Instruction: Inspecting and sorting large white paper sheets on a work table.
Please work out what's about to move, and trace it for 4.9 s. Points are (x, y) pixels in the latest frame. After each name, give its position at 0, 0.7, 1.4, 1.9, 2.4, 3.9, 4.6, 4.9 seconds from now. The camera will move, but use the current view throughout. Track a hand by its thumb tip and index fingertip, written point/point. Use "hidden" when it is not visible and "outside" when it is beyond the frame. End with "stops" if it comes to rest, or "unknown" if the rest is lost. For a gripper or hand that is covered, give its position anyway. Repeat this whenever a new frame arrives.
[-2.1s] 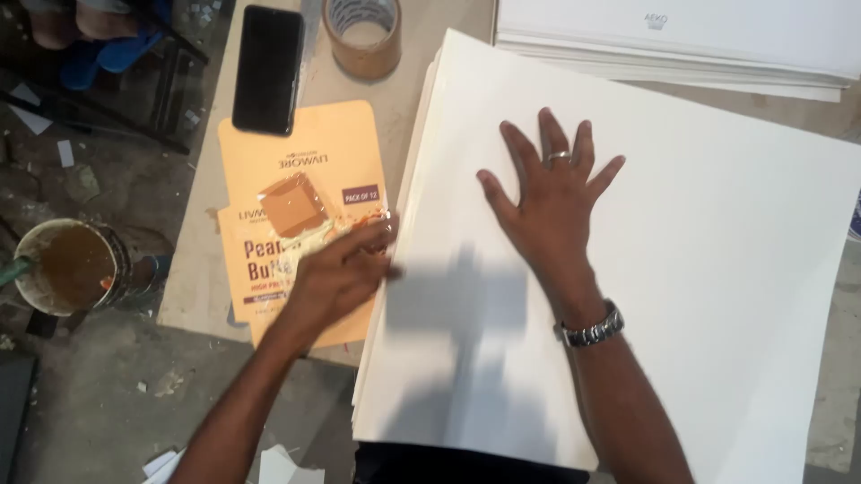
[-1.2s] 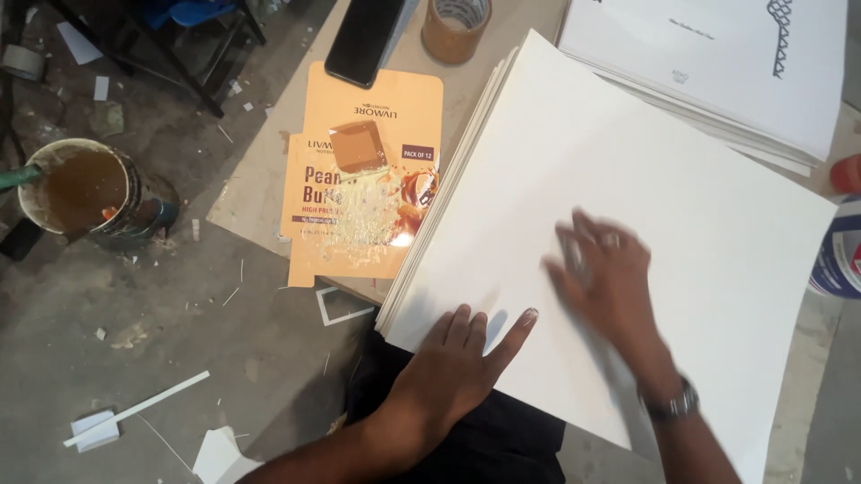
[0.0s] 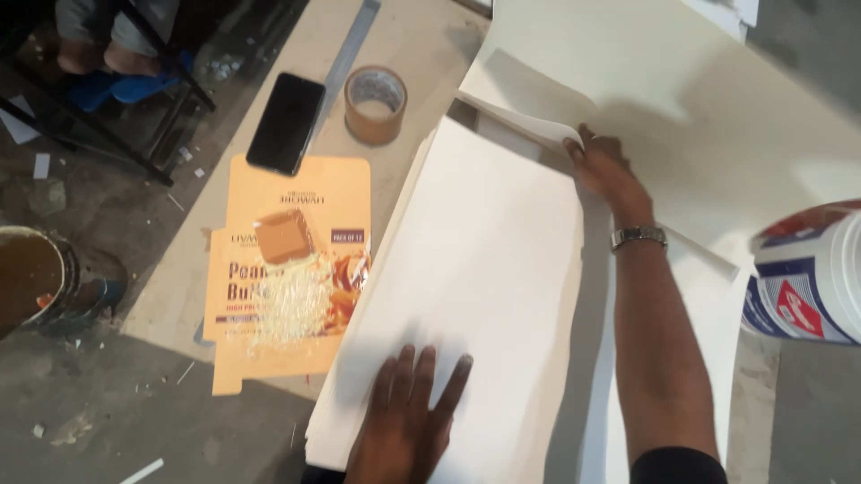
large white paper sheet: (673, 114) (641, 129) (666, 111) (809, 44) hidden hidden hidden hidden
left hand: (446, 412)/(462, 359) outside/(582, 367) (477, 350)/(486, 287) (474, 354)/(486, 294) (463, 348)/(472, 280) (315, 329)/(301, 325) (303, 259)/(332, 241) (429, 161)/(439, 127)
right hand: (568, 142)/(583, 125) (547, 159)/(557, 151) (544, 158)/(559, 146) (563, 133)/(566, 130) (483, 251)/(497, 221) stops

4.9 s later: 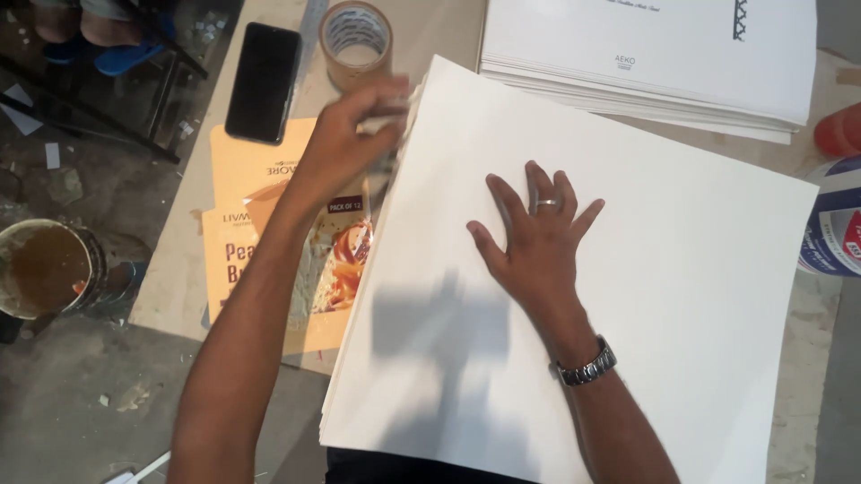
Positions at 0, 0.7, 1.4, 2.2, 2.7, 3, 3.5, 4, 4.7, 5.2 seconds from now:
left hand: (398, 131)/(406, 87) (420, 83)/(430, 63) (409, 101)/(422, 92) (407, 94)/(427, 81) (371, 233)/(395, 214) (349, 331)/(363, 323) (320, 470)/(331, 472) (307, 452)/(331, 454) (403, 92)/(429, 61) (400, 88)/(427, 70)

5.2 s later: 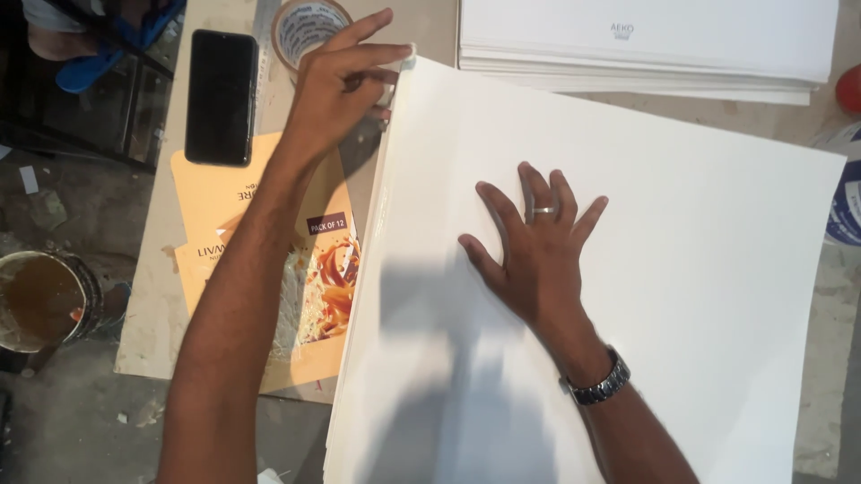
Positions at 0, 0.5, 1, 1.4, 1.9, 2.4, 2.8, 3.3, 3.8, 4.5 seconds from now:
large white paper sheet: (585, 296) (585, 296) (585, 296) (585, 296) (565, 336) (584, 247) outside outside (602, 40) outside
left hand: (375, 85)/(403, 62) (360, 176)/(385, 165) (340, 402)/(351, 397) outside outside/(454, 436) outside (468, 457)/(459, 410) (471, 442)/(462, 393) (476, 427)/(465, 383) (462, 404)/(464, 379)
right hand: (464, 241)/(484, 191) (464, 242)/(482, 192) (467, 238)/(486, 190) (478, 238)/(496, 209) (499, 407)/(500, 358) (575, 415)/(554, 365) (604, 90)/(585, 75) (588, 74)/(592, 54) (567, 98)/(568, 54) (558, 79)/(575, 31)

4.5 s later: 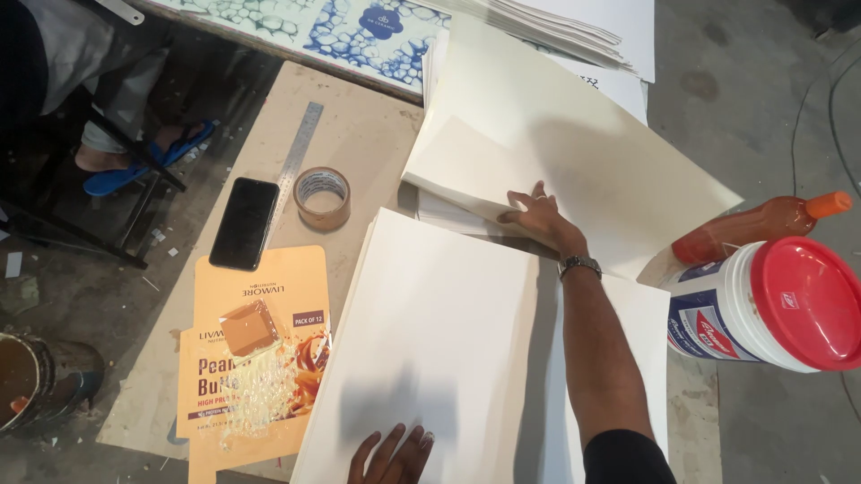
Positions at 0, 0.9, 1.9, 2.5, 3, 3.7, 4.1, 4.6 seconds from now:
left hand: (418, 459)/(421, 438) (432, 445)/(425, 392) (457, 342)/(430, 288) (440, 349)/(430, 295) (196, 392)/(258, 336) (380, 349)/(379, 298) (394, 349)/(369, 295) (285, 379)/(270, 350)
right hand: (498, 222)/(510, 194) (499, 222)/(505, 200) (504, 218)/(512, 203) (440, 323)/(449, 291) (448, 326)/(454, 304) (407, 370)/(406, 331) (406, 383)/(406, 370) (420, 339)/(426, 309)

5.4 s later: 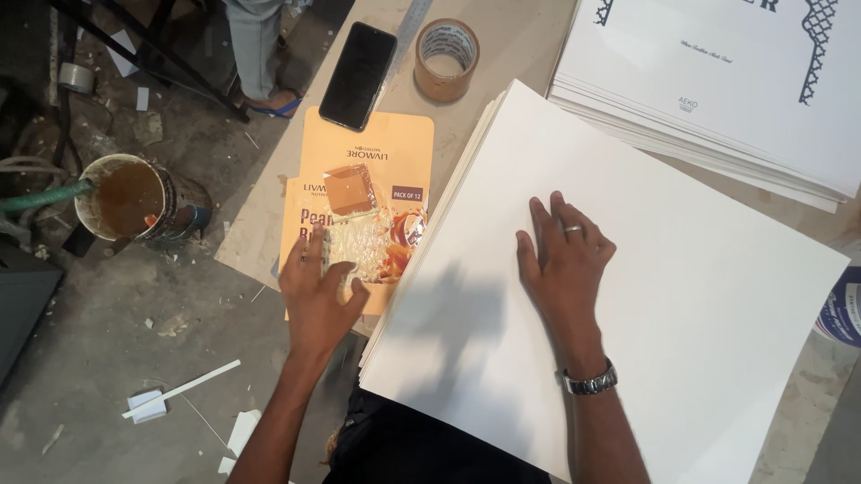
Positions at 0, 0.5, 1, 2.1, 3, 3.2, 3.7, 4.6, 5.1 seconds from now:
left hand: (355, 283)/(348, 263) (344, 292)/(346, 268) (330, 312)/(328, 295) (488, 140)/(504, 112) (496, 106)/(514, 59) (512, 100)/(544, 36) (488, 104)/(517, 79) (488, 104)/(513, 88) (450, 182)/(472, 174)
right hand: (522, 237)/(536, 204) (522, 233)/(536, 208) (523, 232)/(537, 207) (522, 232)/(543, 196) (520, 231)/(550, 195) stops

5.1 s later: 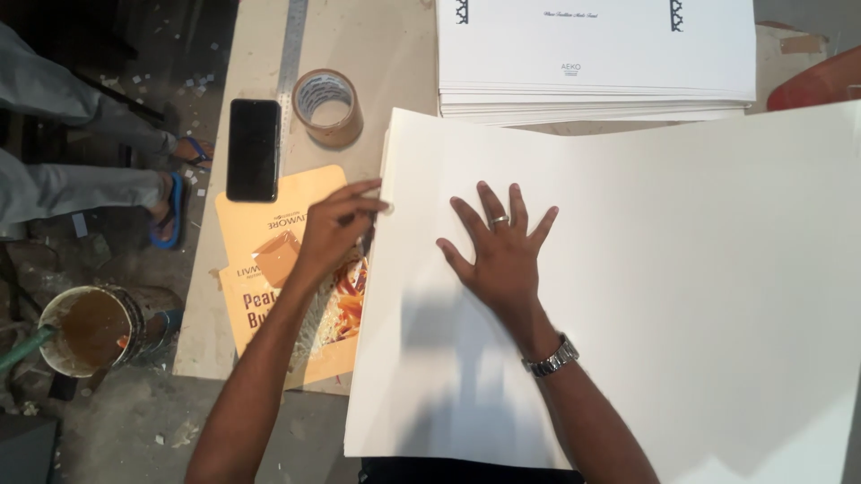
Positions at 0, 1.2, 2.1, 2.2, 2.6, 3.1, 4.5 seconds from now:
left hand: (366, 219)/(383, 205) (344, 430)/(358, 420) (318, 420)/(342, 387) (343, 329)/(363, 288) (377, 158)/(393, 136) (368, 145)/(395, 131) (329, 479)/(350, 459)
right hand: (442, 244)/(457, 203) (448, 247)/(464, 209) (440, 250)/(457, 209) (439, 253)/(459, 212) (440, 266)/(458, 220) (440, 263)/(459, 218) (457, 272)/(479, 229)

